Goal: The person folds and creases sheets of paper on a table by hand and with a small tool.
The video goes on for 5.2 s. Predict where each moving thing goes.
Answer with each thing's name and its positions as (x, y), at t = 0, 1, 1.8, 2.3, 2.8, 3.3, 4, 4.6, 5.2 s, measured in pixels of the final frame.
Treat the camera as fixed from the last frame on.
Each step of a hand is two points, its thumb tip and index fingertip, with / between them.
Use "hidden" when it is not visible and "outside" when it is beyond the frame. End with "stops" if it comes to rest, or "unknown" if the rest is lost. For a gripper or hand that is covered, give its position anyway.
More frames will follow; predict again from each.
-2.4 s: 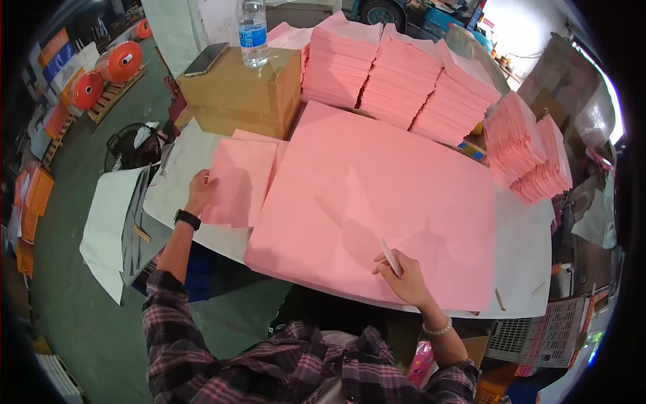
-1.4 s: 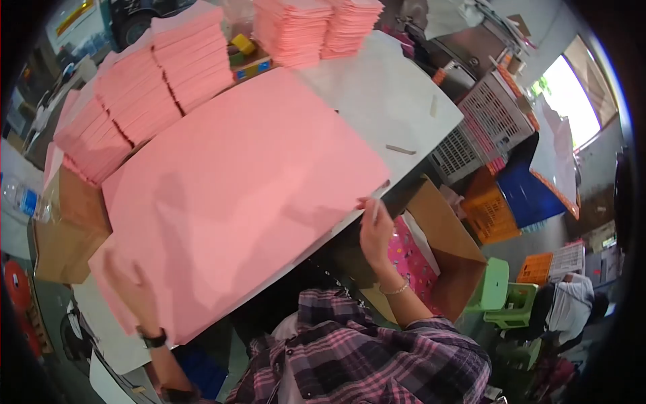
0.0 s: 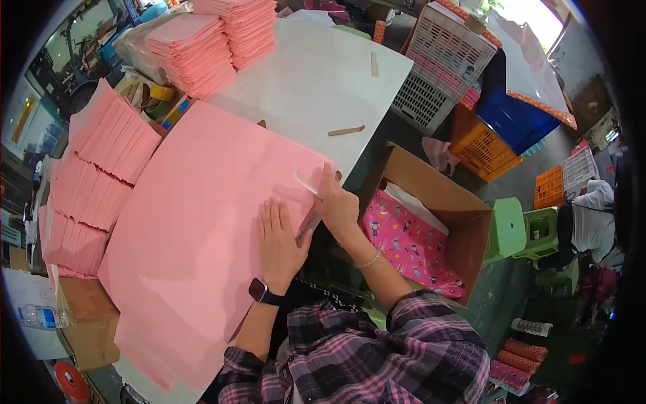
small translucent plastic creasing tool: (309, 185) (317, 183) (248, 225) (213, 330) (192, 365) (194, 370) (194, 370) (147, 235) (219, 267)
pink paper sheet: (212, 232) (211, 230) (214, 219) (199, 234) (189, 260) (189, 261) (188, 263) (196, 268) (193, 272)
left hand: (305, 233)/(282, 203) (298, 229)/(274, 200) (213, 280)/(195, 254) (169, 352)/(150, 338) (153, 346)/(142, 338) (152, 348)/(141, 338) (146, 351)/(135, 337) (157, 338)/(151, 335) (153, 336)/(151, 336)
right hand: (321, 191)/(326, 171) (311, 184)/(317, 168) (265, 220)/(259, 211) (218, 322)/(207, 320) (201, 364)/(188, 360) (201, 368)/(189, 365) (201, 369)/(190, 366) (150, 231)/(149, 230) (235, 259)/(228, 261)

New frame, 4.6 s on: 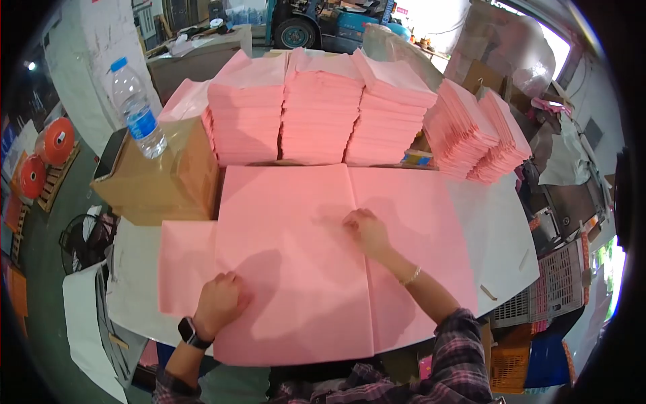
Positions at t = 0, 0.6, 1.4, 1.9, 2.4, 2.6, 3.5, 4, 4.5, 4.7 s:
small translucent plastic creasing tool: (339, 221) (371, 308) (367, 338) (415, 376) (432, 218) (425, 273) (420, 283) (420, 282) (419, 281) (429, 285)
pink paper sheet: (293, 261) (302, 269) (302, 284) (321, 313) (337, 267) (337, 268) (334, 267) (336, 268) (355, 268) (356, 270)
left hand: (244, 295)/(240, 286) (243, 290)/(238, 287) (242, 289)/(239, 285) (276, 354)/(293, 333) (257, 298)/(267, 299) (263, 298)/(264, 298) (256, 286)/(258, 291) (248, 274)/(246, 275) (352, 303)/(342, 282) (349, 314)/(339, 279)
right hand: (347, 224)/(346, 222) (388, 316)/(385, 313) (378, 354)/(375, 339) (411, 389)/(403, 387) (423, 215)/(417, 225) (416, 276)/(406, 278) (400, 300)/(401, 303) (400, 299)/(401, 302) (406, 297)/(405, 300) (418, 300)/(417, 299)

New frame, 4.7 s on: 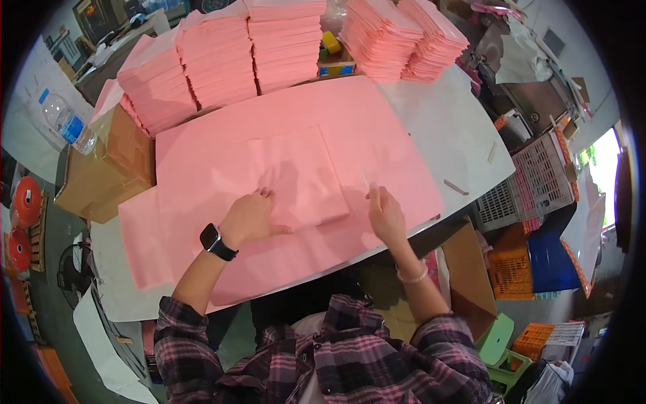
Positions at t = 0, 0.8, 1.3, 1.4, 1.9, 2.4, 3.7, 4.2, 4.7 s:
small translucent plastic creasing tool: (369, 183) (322, 254) (287, 301) (328, 248) (326, 240) (347, 175) (333, 171) (338, 172) (277, 231)
pink paper sheet: (281, 184) (279, 191) (265, 187) (263, 189) (276, 210) (297, 222) (269, 199) (271, 200) (276, 200)
left hand: (286, 230)/(269, 198) (295, 178)/(259, 203) (292, 213)/(272, 196) (292, 218)/(271, 194) (293, 241)/(276, 208) (258, 270)/(266, 258) (227, 227)/(226, 237) (228, 230)/(218, 202) (237, 241)/(220, 200)
right hand: (361, 201)/(362, 201) (288, 242)/(288, 242) (305, 299)/(303, 287) (331, 261)/(332, 243) (346, 238)/(336, 232) (344, 200)/(333, 202) (322, 185)/(328, 187) (324, 184)/(331, 190) (290, 231)/(291, 230)

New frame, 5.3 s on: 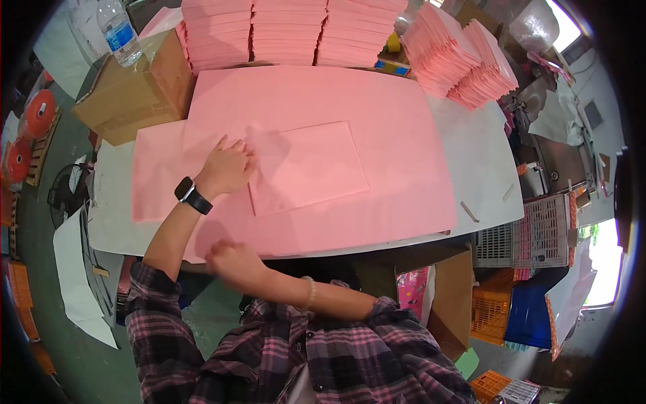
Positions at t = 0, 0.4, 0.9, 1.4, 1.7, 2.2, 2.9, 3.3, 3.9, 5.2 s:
small translucent plastic creasing tool: (298, 210) (295, 220) (291, 236) (318, 223) (324, 224) (347, 223) (460, 260) (454, 255) (430, 216) (454, 225)
pink paper sheet: (308, 168) (299, 167) (248, 203) (157, 175) (160, 173) (153, 170) stops
left hand: (252, 163)/(250, 155) (255, 182)/(263, 181) (223, 215)/(221, 210) (136, 185)/(131, 180) (141, 179)/(135, 175) (135, 177)/(120, 165) (413, 246)/(427, 217) (414, 239)/(428, 210) (421, 238)/(432, 210) (421, 242)/(433, 211)
right hand: (227, 269)/(224, 263) (349, 199)/(345, 181) (282, 246)/(277, 235) (305, 232)/(300, 230) (312, 232)/(309, 231) (336, 229)/(334, 225) (457, 256)/(453, 253) (450, 251)/(446, 248) (431, 228)/(448, 217) (445, 221)/(442, 224)

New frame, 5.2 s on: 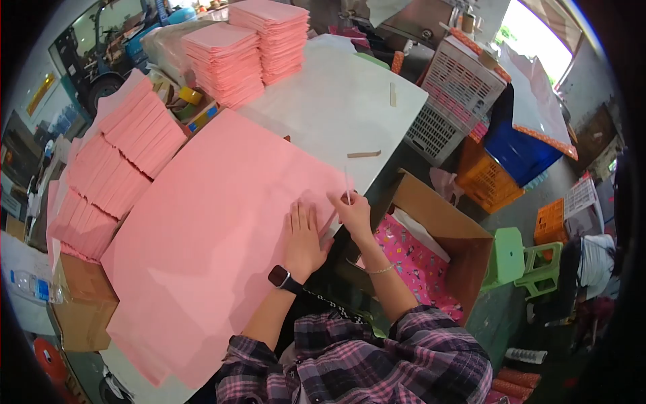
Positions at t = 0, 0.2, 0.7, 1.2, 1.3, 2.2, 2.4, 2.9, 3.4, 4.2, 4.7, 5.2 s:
small translucent plastic creasing tool: (348, 188) (305, 213) (226, 304) (191, 364) (190, 365) (189, 373) (189, 372) (166, 234) (171, 209) (242, 293) (275, 308) (191, 166)
pink paper sheet: (222, 234) (227, 227) (217, 238) (204, 254) (202, 255) (202, 258) (201, 260) (206, 270) (205, 278) (201, 273) (203, 274) (202, 257)
left hand: (327, 235)/(310, 205) (294, 242)/(283, 211) (167, 341)/(147, 321) (148, 333)/(137, 325) (144, 332)/(138, 327) (143, 335)/(139, 329) (136, 333)/(130, 323) (148, 326)/(145, 321) (150, 322)/(148, 323) (148, 322)/(146, 321) (163, 332)/(157, 317) (144, 330)/(160, 319)
right hand: (334, 196)/(337, 197) (308, 211)/(313, 203) (239, 300)/(226, 292) (203, 358)/(193, 352) (200, 361)/(191, 355) (195, 369)/(189, 364) (196, 372)/(189, 365) (171, 228)/(169, 228) (178, 202)/(174, 202) (265, 300)/(244, 290) (277, 305)/(263, 305) (194, 200)/(196, 202)

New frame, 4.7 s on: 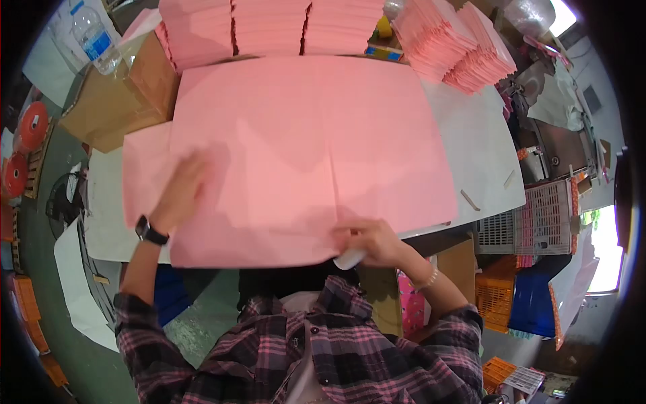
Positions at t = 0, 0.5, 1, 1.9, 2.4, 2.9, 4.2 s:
small translucent plastic creasing tool: (349, 259) (413, 93) (383, 175) (384, 176) (382, 174) (381, 172) hidden
pink paper sheet: (255, 164) (281, 149) (293, 155) (292, 147) (292, 146) (296, 145) (301, 147)
left hand: (199, 188)/(209, 170) (186, 172)/(211, 175) (208, 174)/(210, 170) (208, 160)/(206, 153) (208, 157)/(204, 147) (294, 159)/(296, 150) (325, 154)/(288, 165)
right hand: (350, 257)/(342, 247) (391, 118)/(383, 119) (363, 190)/(362, 192) (363, 185)/(360, 190) (363, 183)/(360, 188) (363, 183)/(359, 189) (198, 239)/(196, 233)

